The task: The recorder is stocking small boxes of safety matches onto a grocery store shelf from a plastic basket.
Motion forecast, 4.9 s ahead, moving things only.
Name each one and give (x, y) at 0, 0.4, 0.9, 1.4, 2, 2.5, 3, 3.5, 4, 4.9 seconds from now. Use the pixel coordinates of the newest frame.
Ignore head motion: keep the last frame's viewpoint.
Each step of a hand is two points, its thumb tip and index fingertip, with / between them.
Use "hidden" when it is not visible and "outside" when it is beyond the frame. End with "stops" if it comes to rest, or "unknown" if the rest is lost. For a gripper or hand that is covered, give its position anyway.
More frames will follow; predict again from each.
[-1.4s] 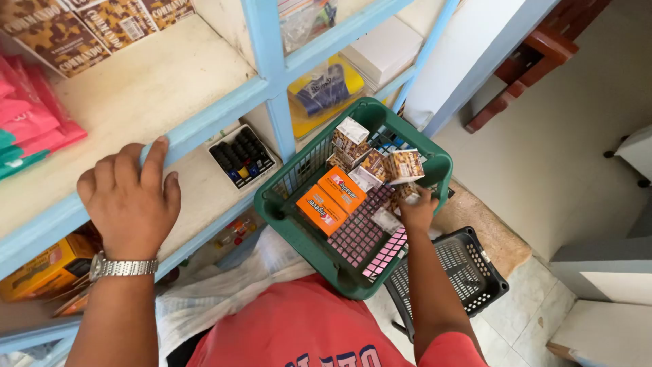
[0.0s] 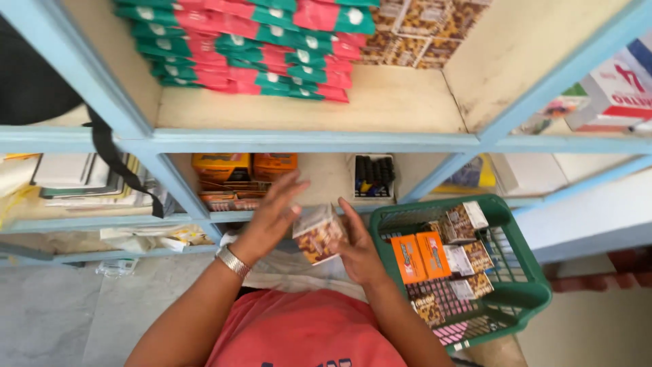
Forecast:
brown camouflage Commando match box: (319, 234) (324, 238) (327, 235) (323, 231) (314, 225) (325, 233) (344, 212) (330, 228) (340, 232) (337, 237)
left hand: (307, 214)/(315, 187) (319, 243)/(330, 207) (298, 211)/(304, 186) (312, 232)/(317, 208) (302, 228)/(308, 203) (314, 227)/(318, 200) (310, 226)/(312, 196) (321, 241)/(319, 201) (317, 246)/(325, 204) (322, 234)/(326, 209)
right hand: (333, 239)/(337, 203) (331, 261)/(334, 221) (338, 252)/(340, 213) (362, 218)/(341, 192) (349, 211)/(343, 193) (339, 261)/(341, 208) (338, 243)/(369, 208) (349, 244)/(363, 215) (350, 249)/(368, 217) (351, 254)/(359, 219)

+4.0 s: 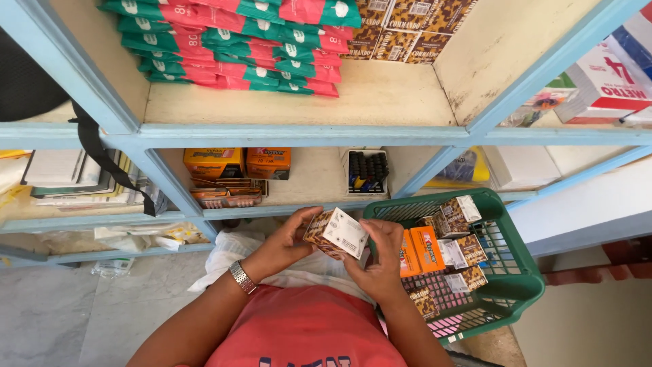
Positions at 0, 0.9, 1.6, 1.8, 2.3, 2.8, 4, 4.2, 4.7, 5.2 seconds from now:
brown camouflage Commando match box: (336, 234) (334, 240) (425, 143) (451, 102) (478, 0) outside outside outside outside outside
left hand: (314, 249)/(321, 209) (318, 238)/(322, 213) (386, 163)/(394, 111) (411, 125)/(419, 67) (442, 29)/outside outside (441, 55)/(460, 38) (443, 84)/(455, 67) (404, 129)/(436, 102) (406, 131)/(411, 116)
right hand: (346, 252)/(363, 220) (347, 257)/(355, 223) (414, 168)/(434, 149) (435, 126)/(455, 108) (453, 34)/(467, 18) (446, 10)/outside (412, 19)/outside (421, 21)/outside (451, 22)/outside (351, 125)/(354, 110)

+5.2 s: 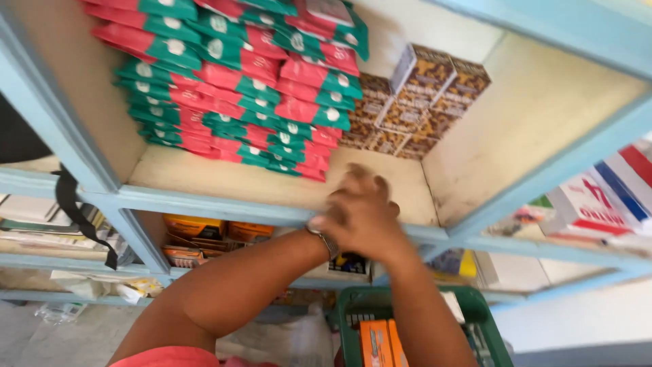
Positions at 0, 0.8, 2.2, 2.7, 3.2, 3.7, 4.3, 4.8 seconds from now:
brown camouflage Commando match box: hidden outside (346, 323) (269, 333) (277, 313) (279, 330) (293, 311) (296, 310)
left hand: (389, 228)/(396, 215) (375, 211)/(378, 207) (341, 326)/(360, 307) (272, 318)/(287, 288) (263, 339)/(265, 286) (268, 346)/(279, 294) (270, 339)/(274, 287) (271, 326)/(283, 286)
right hand: (334, 218)/(340, 203) (423, 301)/(428, 292) (353, 332)/(359, 300) (262, 355)/(280, 305) (265, 344)/(274, 317) (297, 306)/(285, 295) (327, 314)/(316, 292) (308, 331)/(324, 298)

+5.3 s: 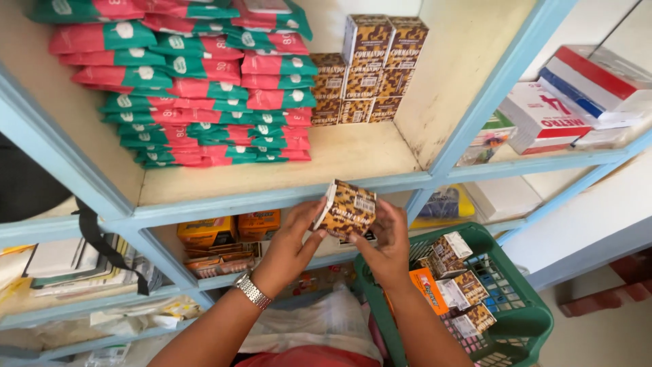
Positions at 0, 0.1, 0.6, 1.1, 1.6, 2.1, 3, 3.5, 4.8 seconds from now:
brown camouflage Commando match box: (347, 210) (354, 191) (396, 106) (377, 48) (367, 40) (362, 39) (352, 33) (345, 33) hidden
left hand: (325, 234)/(325, 200) (329, 215)/(328, 180) (361, 144)/(349, 102) (352, 107)/(329, 62) (351, 93)/(319, 55) (342, 88)/(312, 46) (351, 83)/(329, 46) (352, 86)/(335, 48) (338, 193)/(348, 177)
right hand: (352, 236)/(374, 202) (356, 215)/(379, 185) (382, 134)/(399, 111) (364, 78)/(374, 58) (360, 73)/(367, 51) (357, 82)/(364, 47) (352, 71)/(358, 58) (349, 84)/(349, 61) (506, 326)/(512, 322)

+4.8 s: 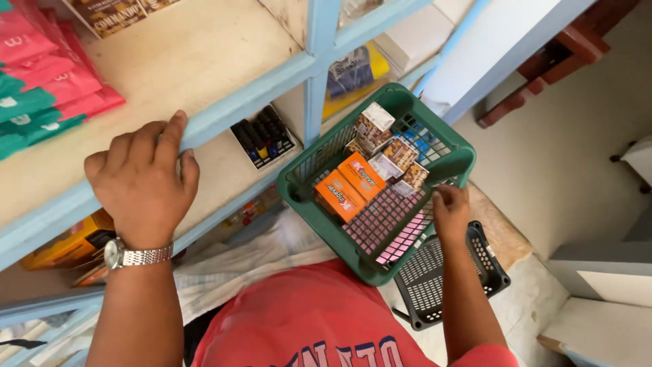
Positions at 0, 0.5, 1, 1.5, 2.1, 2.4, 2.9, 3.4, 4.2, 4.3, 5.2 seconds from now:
brown camouflage Commando match box: hidden hidden hidden (330, 151) (207, 110) (213, 116) (172, 61) (158, 9) outside outside outside
left hand: (179, 154)/(177, 126) (181, 158)/(170, 121) (175, 163)/(170, 124) (174, 176)/(159, 133) (170, 185)/(153, 136) (176, 190)/(155, 141) (171, 136)/(108, 56) (154, 50)/outside (142, 31)/outside (141, 30)/outside (135, 40)/outside
right hand: (430, 193)/(434, 188) (393, 169)/(418, 140) (394, 177)/(415, 158) (341, 183)/(362, 129) (228, 129)/(241, 67) (243, 126)/(254, 68) (215, 82)/(202, 22) (200, 38)/outside outside outside (142, 7)/(142, 2)

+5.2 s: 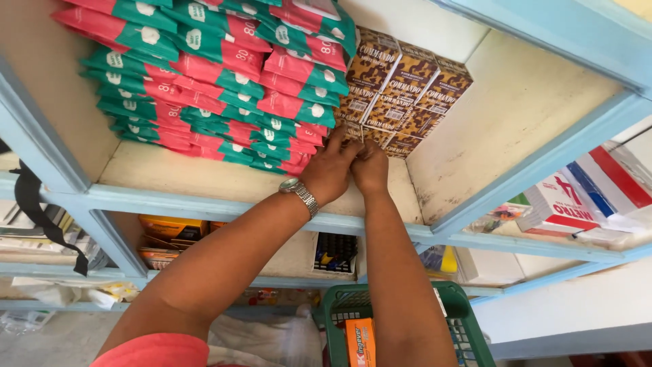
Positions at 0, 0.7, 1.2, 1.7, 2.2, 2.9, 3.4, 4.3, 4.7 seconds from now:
brown camouflage Commando match box: (350, 134) (350, 136) (348, 134) (346, 140) (355, 149) stops
brown camouflage Commando match box: (439, 303) (439, 303) (439, 303) (439, 303) (439, 303) (439, 314) (450, 327) (284, 340) (264, 327)
left hand: (343, 169)/(361, 145) (346, 171)/(363, 148) (347, 175)/(365, 152) (343, 174)/(360, 157) (345, 185)/(364, 174) (382, 191)/(391, 189) (381, 191)/(388, 189) (268, 294)/(282, 268) (223, 331)/(246, 299)
right hand: (354, 153)/(356, 151) (359, 151)/(361, 148) (361, 144)/(354, 139) (359, 149)/(354, 135) (344, 162)/(359, 147) (440, 321)/(470, 314) (464, 335)/(460, 326) (318, 342)/(301, 315) (268, 355)/(293, 310)

